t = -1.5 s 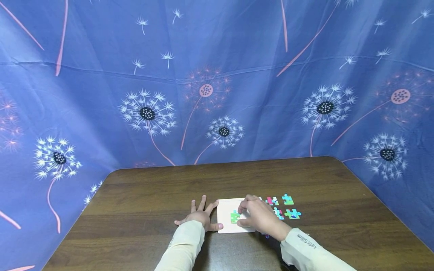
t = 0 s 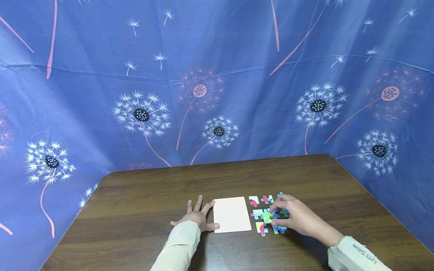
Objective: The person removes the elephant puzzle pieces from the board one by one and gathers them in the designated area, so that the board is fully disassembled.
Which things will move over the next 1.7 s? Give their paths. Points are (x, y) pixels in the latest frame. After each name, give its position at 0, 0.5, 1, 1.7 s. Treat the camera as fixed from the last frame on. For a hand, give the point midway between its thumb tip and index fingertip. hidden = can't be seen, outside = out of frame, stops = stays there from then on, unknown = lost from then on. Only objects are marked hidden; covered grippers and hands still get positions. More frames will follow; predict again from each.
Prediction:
green puzzle piece: (267, 217) (279, 219) (290, 222) (295, 226)
right hand: (275, 222) (287, 225) (299, 227) (303, 232)

